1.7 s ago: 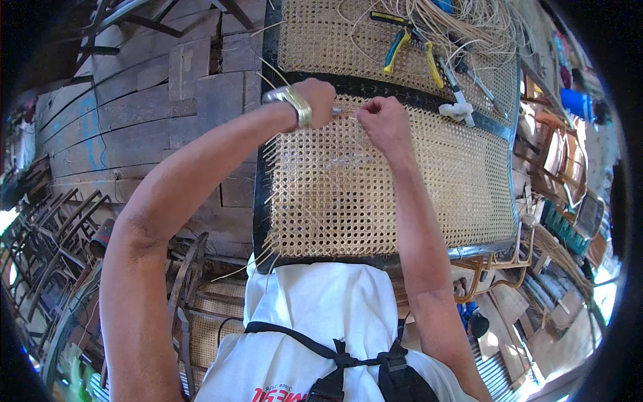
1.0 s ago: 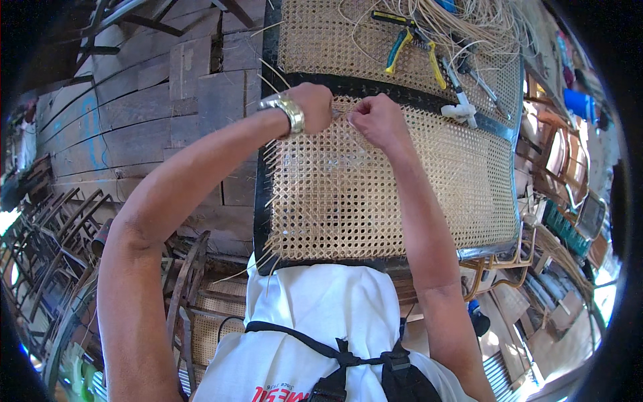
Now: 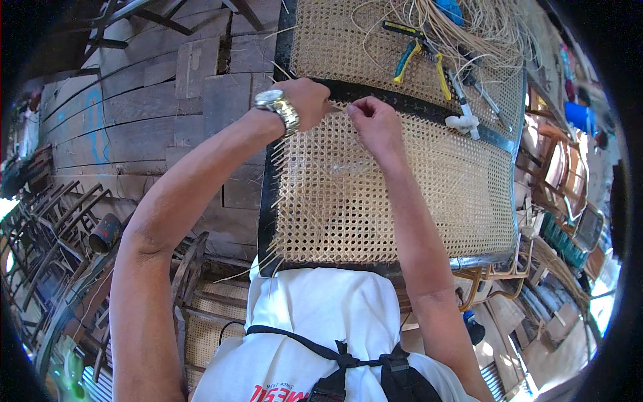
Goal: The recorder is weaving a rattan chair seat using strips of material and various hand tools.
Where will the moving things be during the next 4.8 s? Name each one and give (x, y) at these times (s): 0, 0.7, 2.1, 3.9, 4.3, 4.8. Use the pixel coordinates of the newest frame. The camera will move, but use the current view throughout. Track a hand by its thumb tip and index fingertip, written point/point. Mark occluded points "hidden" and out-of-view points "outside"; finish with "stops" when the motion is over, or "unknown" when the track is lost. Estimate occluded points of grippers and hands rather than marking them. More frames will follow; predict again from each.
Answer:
thin rattan strand: (340, 110) (350, 117) (319, 100) (342, 110) (332, 92) (337, 103)
left hand: (336, 107)/(318, 102) (338, 113)/(324, 112) (298, 97)/(292, 94) (325, 103)/(320, 100) (318, 81)/(299, 72) (322, 98)/(323, 87)
right hand: (349, 108)/(354, 109) (359, 115)/(365, 118) (340, 105)/(341, 101) (345, 116)/(355, 115) (348, 118)/(354, 114) (352, 114)/(352, 103)

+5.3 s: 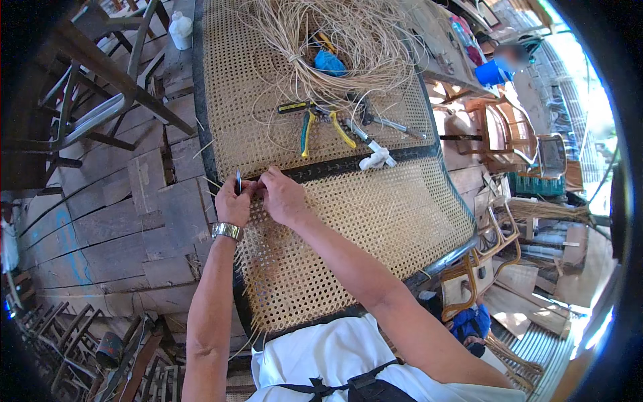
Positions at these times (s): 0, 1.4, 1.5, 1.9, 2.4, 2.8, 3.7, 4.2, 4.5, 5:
yellow and green pruning shears: (318, 119) (294, 218) (288, 216) (281, 206) (285, 206) (289, 183) (318, 126) stops
small flat metal weaving tool: (238, 183) (253, 176) (249, 171) hidden hidden hidden hidden (258, 173) (231, 201) (189, 249)
left hand: (253, 184)/(246, 182) (250, 183)/(246, 177) (251, 180)/(244, 176) (251, 180)/(245, 180) (250, 179)/(244, 181) (205, 183)/(201, 187) (262, 192)/(263, 192) (261, 193)/(255, 193) (228, 196)/(224, 202) (207, 244)/(210, 250)
right hand: (267, 195)/(265, 185) (303, 218)/(292, 227) (292, 217)/(286, 228) (277, 213)/(281, 216) (281, 210)/(285, 215) (287, 201)/(290, 179) (274, 201)/(271, 190) (273, 194)/(274, 189) (270, 197)/(273, 190) (277, 189)/(280, 188)

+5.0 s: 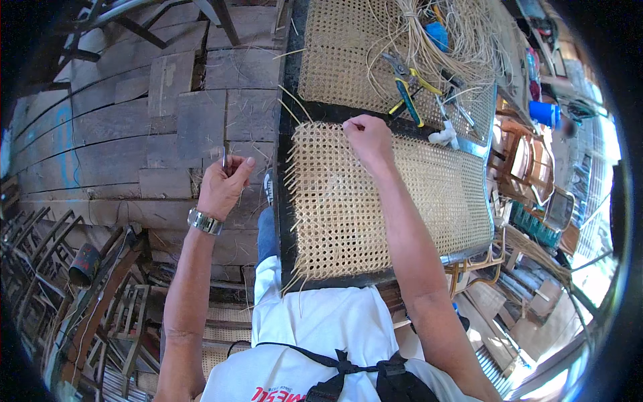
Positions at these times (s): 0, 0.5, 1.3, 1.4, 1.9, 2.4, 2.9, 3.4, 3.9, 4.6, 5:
black and yellow screwdriver: (401, 106) (401, 106) (401, 106) (401, 106) (401, 106) (407, 102) (425, 146) (390, 144) (381, 140) (355, 117) (433, 62)
small flat metal weaving tool: (225, 162) (243, 172) (239, 176) (239, 176) (244, 163) (290, 147) (333, 134) (332, 139) (331, 138) (296, 118) (330, 120)
left hand: (252, 161)/(248, 168) (268, 174)/(264, 183) (264, 178)/(262, 186) (264, 179)/(262, 186) (270, 164)/(267, 173) (307, 153)/(297, 148) (325, 139)/(329, 121) (325, 144)/(331, 127) (325, 142)/(323, 116) (304, 126)/(294, 118) (330, 127)/(320, 125)
right hand: (346, 125)/(347, 125) (343, 127)/(347, 124) (344, 125)/(349, 125) (343, 124)/(349, 124) (338, 126)/(343, 126) (388, 96)/(411, 101) (425, 146)/(420, 138) (388, 146)/(385, 139) (376, 144)/(381, 144) (361, 135)/(361, 129) (428, 87)/(430, 79)

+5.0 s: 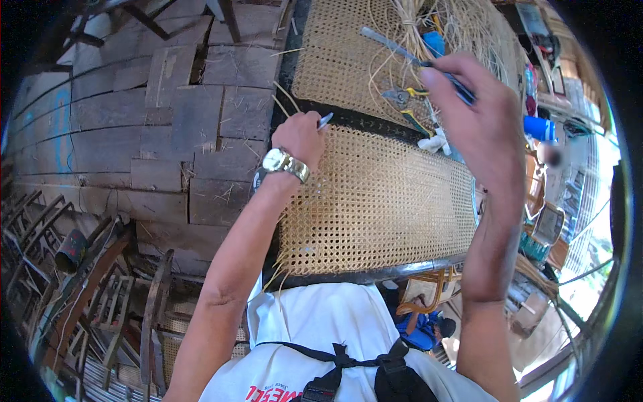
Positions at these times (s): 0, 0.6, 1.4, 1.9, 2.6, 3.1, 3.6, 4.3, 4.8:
black and yellow screwdriver: (427, 66) (368, 131) (337, 130) (341, 132) (342, 133) (343, 132) (344, 134) (374, 122) (374, 122)
small flat metal weaving tool: (325, 121) (320, 112) (306, 158) (306, 161) (307, 162) (307, 161) (307, 161) (302, 184) (312, 162)
left hand: (324, 127)/(315, 124) (323, 123)/(313, 121) (339, 155)/(333, 132) (341, 154)/(334, 131) (343, 154)/(334, 132) (342, 155)/(333, 133) (342, 155)/(334, 132) (333, 183)/(324, 164) (348, 162)/(338, 137)
right hand: (421, 91)/(425, 84) (376, 144)/(372, 143) (354, 133)/(348, 127) (353, 133)/(349, 129) (353, 132)/(351, 130) (355, 135)/(353, 131) (354, 133)/(353, 131) (342, 136)/(342, 131) (356, 129)/(353, 127)

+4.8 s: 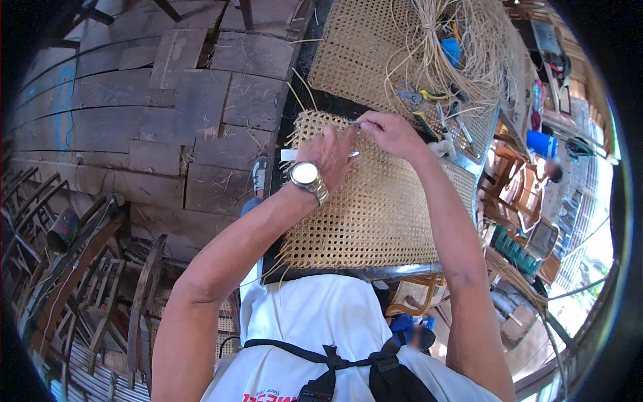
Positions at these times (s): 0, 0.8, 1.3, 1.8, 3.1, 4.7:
yellow and green pruning shears: (419, 103) (419, 103) (419, 103) (419, 103) (419, 103) (463, 143)
small flat metal weaving tool: (318, 155) (287, 158) (323, 168) (314, 165) (375, 271) (391, 278)
left hand: (355, 157)/(347, 131) (339, 153)/(337, 139) (326, 179)/(318, 152) (327, 187)/(312, 156) (378, 275)/(376, 250) (409, 274)/(403, 271)
right hand: (365, 125)/(362, 123) (336, 131)/(342, 132) (404, 60)/(402, 58) (346, 118)/(353, 116) (424, 148)/(428, 139) (484, 145)/(473, 138)

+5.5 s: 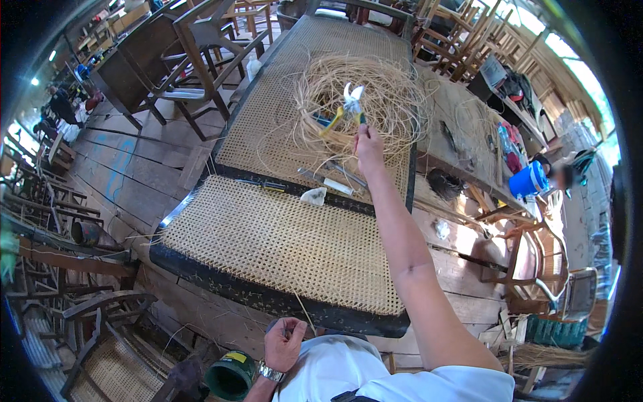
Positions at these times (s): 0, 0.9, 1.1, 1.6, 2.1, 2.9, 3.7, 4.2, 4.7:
yellow and green pruning shears: (350, 109) (328, 160) (326, 175) (340, 178) (355, 143) (425, 272) (339, 320) (330, 315) (337, 215)
small flat metal weaving tool: (284, 331) (296, 217) (299, 196) (296, 187) (288, 233) (274, 326) (288, 311) (289, 312) (245, 322)
short rattan strand: (305, 313) (305, 313) (305, 313) (305, 313) (305, 313) (305, 313) (305, 317) (310, 337) (287, 330)
left hand: (302, 323)/(298, 324) (321, 148)/(317, 159) (294, 144)/(299, 160) (307, 149)/(304, 156) (290, 170)/(290, 181) (295, 322)/(298, 323) (307, 308)/(309, 312) (307, 309)/(310, 311) (268, 313)/(269, 313)
right hand: (360, 124)/(353, 127) (341, 167)/(343, 167) (341, 173)/(345, 173) (352, 182)/(357, 188) (362, 155)/(354, 162) (449, 294)/(411, 260) (332, 322)/(329, 327) (319, 319)/(330, 327) (328, 239)/(338, 214)

